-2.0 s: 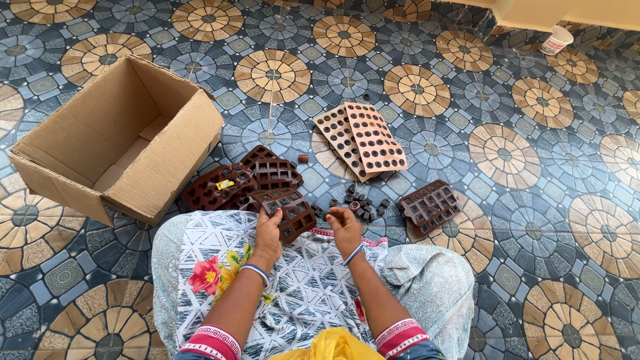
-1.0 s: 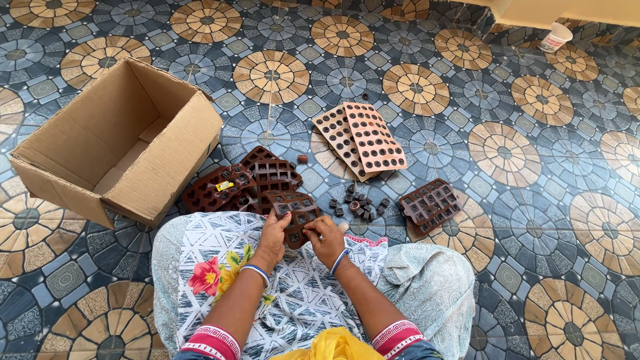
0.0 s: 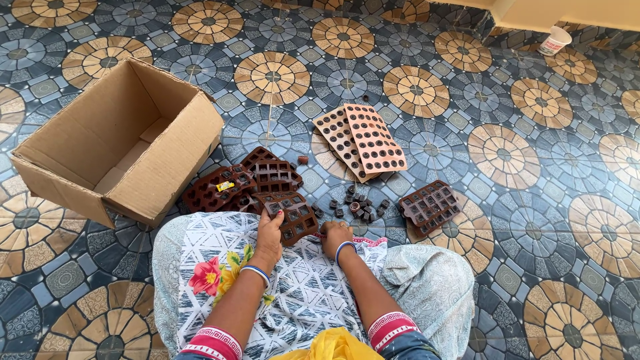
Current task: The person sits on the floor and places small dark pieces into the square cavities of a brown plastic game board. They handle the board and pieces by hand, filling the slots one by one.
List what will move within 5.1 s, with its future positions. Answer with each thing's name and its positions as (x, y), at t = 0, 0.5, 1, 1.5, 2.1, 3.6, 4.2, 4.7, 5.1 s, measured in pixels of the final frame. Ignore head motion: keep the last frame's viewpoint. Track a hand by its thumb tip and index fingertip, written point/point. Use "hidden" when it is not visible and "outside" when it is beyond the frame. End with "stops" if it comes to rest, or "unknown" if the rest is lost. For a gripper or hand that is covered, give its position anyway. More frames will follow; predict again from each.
brown plastic board with filled square cavities: (289, 217) (290, 217) (289, 217) (289, 217) (291, 218) (295, 214) (297, 215) (300, 217) (313, 220)
left hand: (281, 211)/(279, 201) (281, 211)/(280, 201) (280, 211)/(279, 202) (281, 211)/(280, 202) (282, 212)/(282, 203) (287, 213)/(288, 202) (287, 212)/(287, 200) (287, 212)/(288, 202) (289, 211)/(297, 211)
right hand: (324, 240)/(323, 231) (321, 229)/(323, 221) (323, 229)/(322, 223) (318, 246)/(322, 232) (330, 218)/(329, 210) (318, 224)/(319, 223) (320, 223)/(313, 220) (316, 223)/(313, 221) (335, 212)/(331, 204)

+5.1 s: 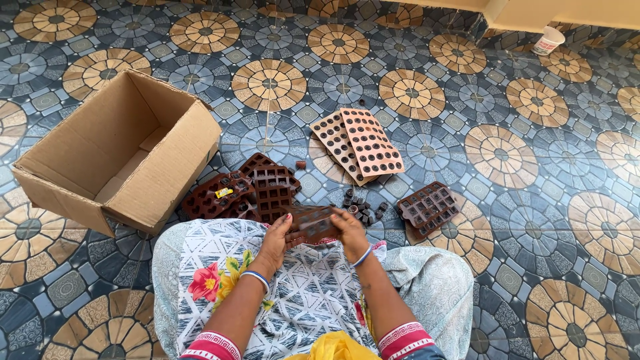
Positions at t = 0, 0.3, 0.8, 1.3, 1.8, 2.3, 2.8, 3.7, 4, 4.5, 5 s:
brown plastic board with filled square cavities: (312, 224) (389, 203) (415, 212) (423, 199) (439, 201) (445, 202) stops
brown plastic board with empty square cavities: (274, 192) (274, 192) (274, 192) (274, 192) (274, 192) (274, 192) (280, 191) (281, 194) (318, 214) (316, 236) (316, 240)
left hand: (289, 216)/(297, 215) (289, 215)/(295, 214) (288, 214)/(296, 215) (288, 214)/(297, 216) (291, 218)/(297, 222) (280, 201)/(268, 199) (282, 207)/(273, 204) (275, 200)/(279, 197) (302, 230)/(308, 206) (307, 215)/(322, 223) (312, 233)/(310, 218)
right hand: (334, 216)/(330, 208) (405, 199)/(410, 194) (414, 215)/(424, 209) (419, 202)/(418, 198) (422, 203)/(435, 203) (370, 219)/(381, 203) (349, 229)/(340, 215) (339, 228)/(346, 217) (338, 212)/(320, 215) (340, 224)/(326, 223) (342, 233)/(337, 222)

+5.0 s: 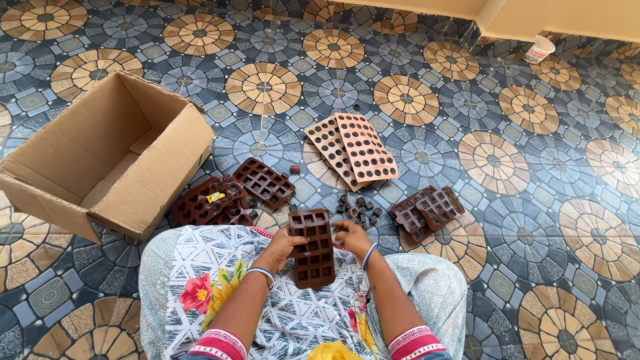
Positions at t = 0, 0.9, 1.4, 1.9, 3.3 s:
left hand: (306, 237)/(304, 222) (296, 217)/(308, 218) (299, 219)/(310, 219) (309, 226)/(315, 222) (304, 225)/(310, 222)
right hand: (337, 236)/(331, 226) (310, 228)/(310, 218) (310, 228)/(312, 222) (312, 229)/(316, 227) (336, 223)/(342, 212)

